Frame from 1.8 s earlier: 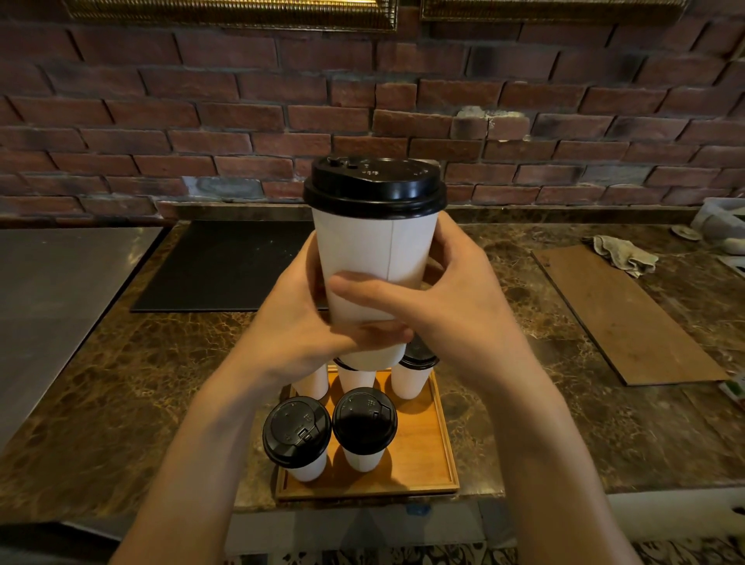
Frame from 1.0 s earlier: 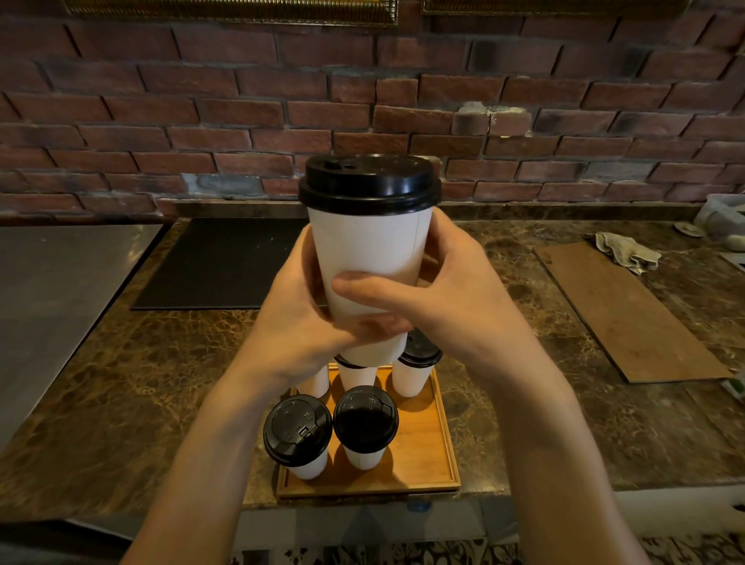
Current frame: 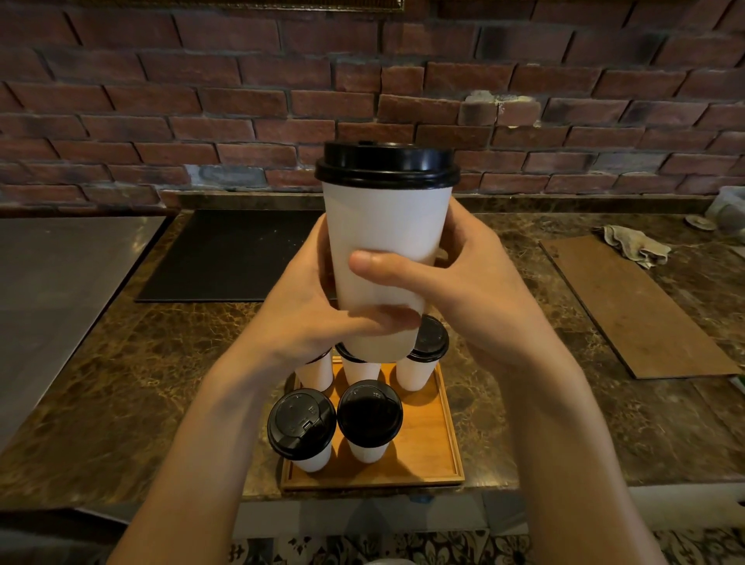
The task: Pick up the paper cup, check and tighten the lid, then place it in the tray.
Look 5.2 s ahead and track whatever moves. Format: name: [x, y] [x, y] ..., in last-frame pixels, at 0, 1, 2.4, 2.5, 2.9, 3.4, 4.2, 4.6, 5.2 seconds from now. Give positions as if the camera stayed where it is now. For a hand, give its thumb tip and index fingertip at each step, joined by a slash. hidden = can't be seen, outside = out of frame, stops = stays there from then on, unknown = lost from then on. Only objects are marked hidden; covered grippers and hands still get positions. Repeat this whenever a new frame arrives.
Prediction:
white paper cup with black lid: [384, 247] [385, 240] [380, 244] [377, 240] [376, 238] [387, 232] [382, 238] [387, 235] [396, 240]
left hand: [405, 327]/[382, 218] [424, 310]/[381, 204] [413, 325]/[382, 216] [408, 311]/[375, 211] [411, 302]/[375, 211] [407, 317]/[386, 208] [413, 326]/[380, 213] [419, 318]/[384, 209] [418, 322]/[398, 213]
right hand: [358, 266]/[380, 195] [342, 260]/[402, 182] [347, 266]/[385, 192] [342, 259]/[387, 191] [336, 250]/[390, 195] [368, 256]/[383, 193] [347, 262]/[383, 188] [341, 254]/[396, 180] [376, 272]/[389, 197]

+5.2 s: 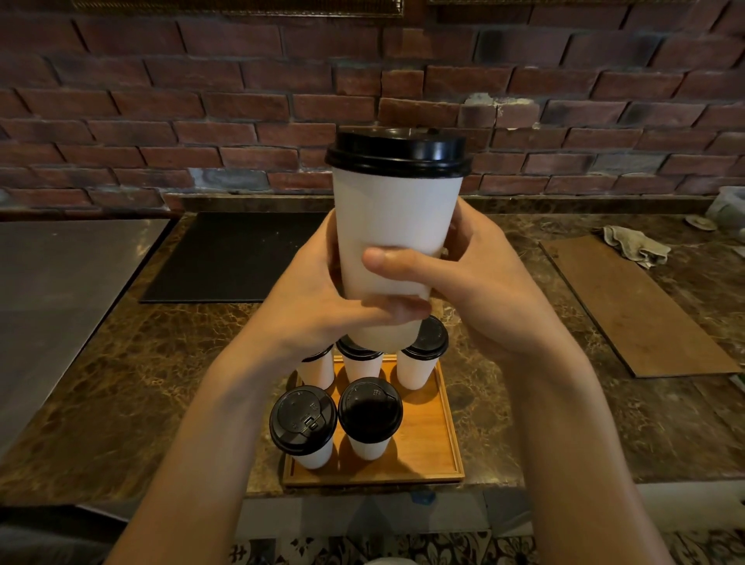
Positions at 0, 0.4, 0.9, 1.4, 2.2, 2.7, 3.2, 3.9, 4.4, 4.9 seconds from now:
white paper cup with black lid: [393, 235] [384, 241] [375, 230] [382, 227] [385, 245] [372, 228] [382, 228] [385, 231] [389, 228] [388, 243]
left hand: [415, 314]/[396, 210] [409, 320]/[389, 220] [403, 285]/[376, 214] [411, 317]/[386, 214] [408, 321]/[392, 218] [413, 292]/[374, 202] [406, 304]/[381, 198] [422, 295]/[381, 201] [417, 302]/[379, 193] [404, 327]/[388, 217]
right hand: [373, 265]/[386, 195] [364, 272]/[376, 200] [330, 250]/[399, 174] [354, 258]/[384, 176] [371, 276]/[378, 201] [329, 252]/[392, 177] [362, 249]/[384, 183] [344, 248]/[402, 178] [343, 247]/[401, 179] [364, 280]/[386, 200]

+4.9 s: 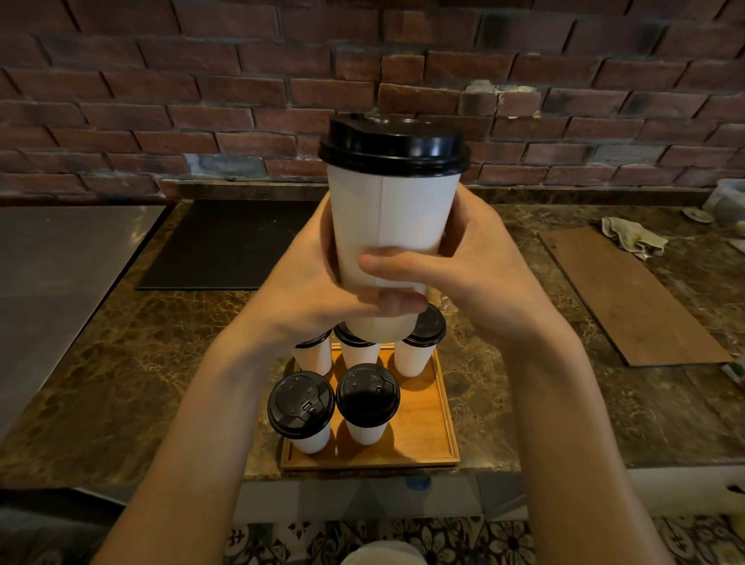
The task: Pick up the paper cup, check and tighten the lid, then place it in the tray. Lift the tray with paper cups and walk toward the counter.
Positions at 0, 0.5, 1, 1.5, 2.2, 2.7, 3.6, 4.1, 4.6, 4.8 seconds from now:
white paper cup with black lid: [389, 224] [387, 222] [385, 225] [453, 245] [449, 382] [438, 400] [435, 405] [437, 403] [442, 423] [448, 453]
wooden tray: [369, 405] [369, 405] [369, 405] [369, 405] [369, 405] [369, 405] [369, 405] [365, 401] [367, 416] [368, 440]
white paper cup with black lid: [303, 412] [303, 412] [303, 412] [303, 412] [303, 412] [303, 412] [303, 412] [303, 406] [301, 425] [297, 453]
white paper cup with black lid: [367, 403] [367, 403] [367, 403] [367, 403] [367, 403] [367, 403] [367, 403] [366, 398] [367, 416] [368, 444]
white paper cup with black lid: [313, 352] [313, 352] [313, 352] [313, 352] [313, 352] [313, 352] [313, 352] [302, 333] [310, 353] [310, 368]
white paper cup with black lid: [359, 350] [359, 350] [359, 350] [359, 350] [359, 350] [359, 350] [359, 350] [350, 331] [354, 347] [355, 366]
white paper cup with black lid: [418, 339] [418, 339] [418, 339] [418, 339] [418, 339] [418, 339] [418, 339] [412, 333] [416, 346] [420, 366]
left hand: [404, 309]/[389, 199] [411, 299]/[381, 191] [413, 306]/[379, 195] [276, 292]/[253, 244] [268, 421]/[256, 395] [270, 426]/[253, 397] [270, 424]/[253, 396] [293, 447]/[277, 425] [289, 469]/[280, 457] [289, 493]/[282, 480]
right hand: [364, 260]/[387, 180] [350, 252]/[392, 171] [345, 261]/[400, 170] [411, 282]/[470, 207] [416, 411]/[459, 361] [409, 426]/[451, 378] [412, 446]/[442, 388] [446, 439]/[459, 438] [448, 462]/[456, 451] [451, 488]/[462, 473]

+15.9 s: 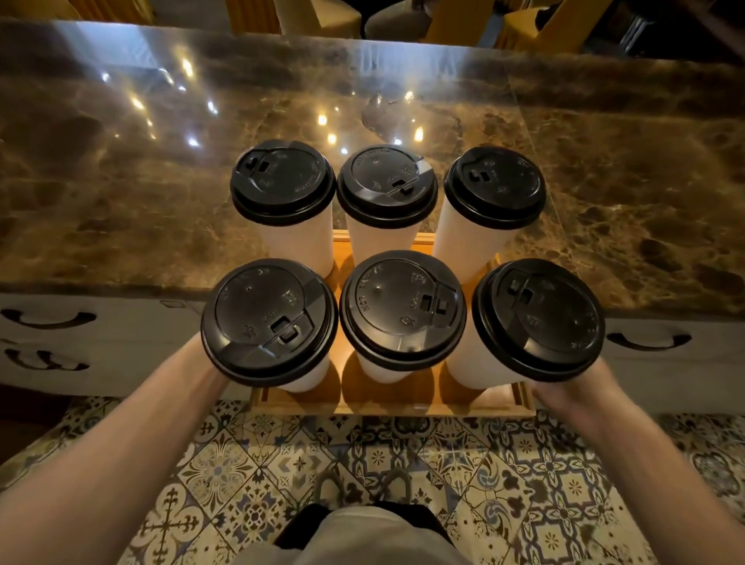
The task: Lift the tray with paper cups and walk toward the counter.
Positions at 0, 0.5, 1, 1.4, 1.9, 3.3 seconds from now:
white paper cup with black lid: hidden hidden [528, 326] [530, 312] [524, 310] [468, 175]
wooden tray: hidden hidden [389, 334] [393, 331] [393, 327] [378, 204]
white paper cup with black lid: hidden hidden [290, 324] [292, 314] [282, 313] [287, 177]
white paper cup with black lid: hidden hidden [409, 316] [411, 304] [402, 302] [376, 175]
white paper cup with black lid: hidden hidden [289, 203] [292, 194] [288, 197] [299, 85]
white paper cup with black lid: hidden hidden [390, 203] [389, 196] [387, 194] [373, 84]
white paper cup with black lid: hidden hidden [490, 209] [489, 203] [488, 200] [451, 88]

